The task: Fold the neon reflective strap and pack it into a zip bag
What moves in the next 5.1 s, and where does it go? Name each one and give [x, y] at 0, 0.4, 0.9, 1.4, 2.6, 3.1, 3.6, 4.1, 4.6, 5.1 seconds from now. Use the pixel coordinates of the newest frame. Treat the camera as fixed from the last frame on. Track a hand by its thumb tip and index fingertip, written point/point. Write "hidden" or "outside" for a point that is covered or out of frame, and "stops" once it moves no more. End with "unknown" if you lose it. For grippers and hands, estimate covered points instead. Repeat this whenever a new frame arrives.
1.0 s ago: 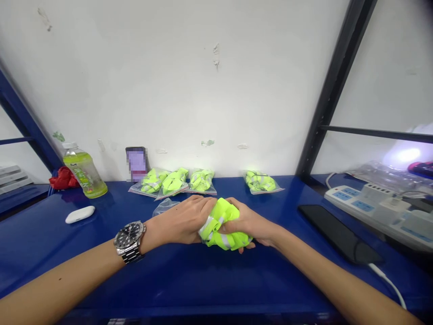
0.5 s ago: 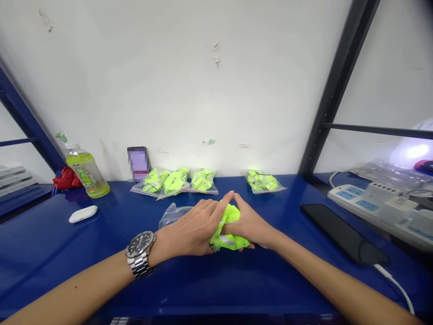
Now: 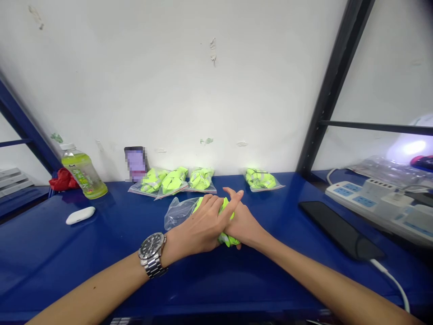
neon yellow reflective strap: [221, 221] [223, 213] [228, 219] [221, 219] [215, 222] [218, 222] [225, 229] [212, 220] [224, 228] [222, 227]
clear plastic zip bag: [188, 216] [192, 213] [191, 216] [191, 220] [191, 218] [194, 217] [199, 217] [202, 214] stops
left hand: [218, 227]/[242, 196] [220, 220]/[243, 200] [225, 225]/[223, 194] [222, 226]/[233, 198] [216, 225]/[238, 203] [218, 229]/[238, 210] [230, 233]/[232, 200] [220, 228]/[246, 208] [227, 234]/[239, 207] [230, 235]/[229, 197]
right hand: [216, 223]/[222, 189] [223, 218]/[226, 190] [223, 217]/[222, 206] [220, 215]/[221, 220] [231, 221]/[224, 224] [229, 223]/[228, 224] [235, 232]/[224, 227] unknown

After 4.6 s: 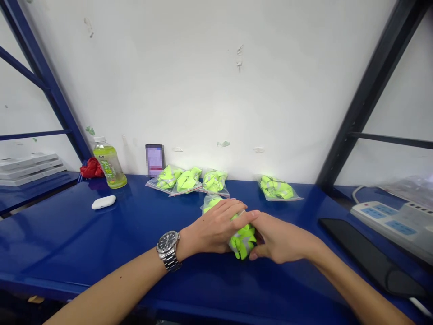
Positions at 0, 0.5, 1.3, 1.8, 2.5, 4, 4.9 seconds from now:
neon yellow reflective strap: [237, 233] [236, 232] [231, 219] [236, 225] [223, 213] [219, 214] [235, 202]
clear plastic zip bag: [219, 215] [220, 215] [225, 212] [226, 211] [219, 211] [218, 215] [236, 201]
left hand: [240, 240]/[258, 214] [244, 242]/[248, 202] [238, 233]/[266, 209] [244, 239]/[255, 203] [233, 228]/[264, 220] [253, 238]/[287, 234] [239, 221]/[241, 192]
right hand: [253, 257]/[246, 240] [238, 235]/[235, 218] [239, 226]/[237, 222] [243, 247]/[239, 225] [238, 226]/[231, 225] unknown

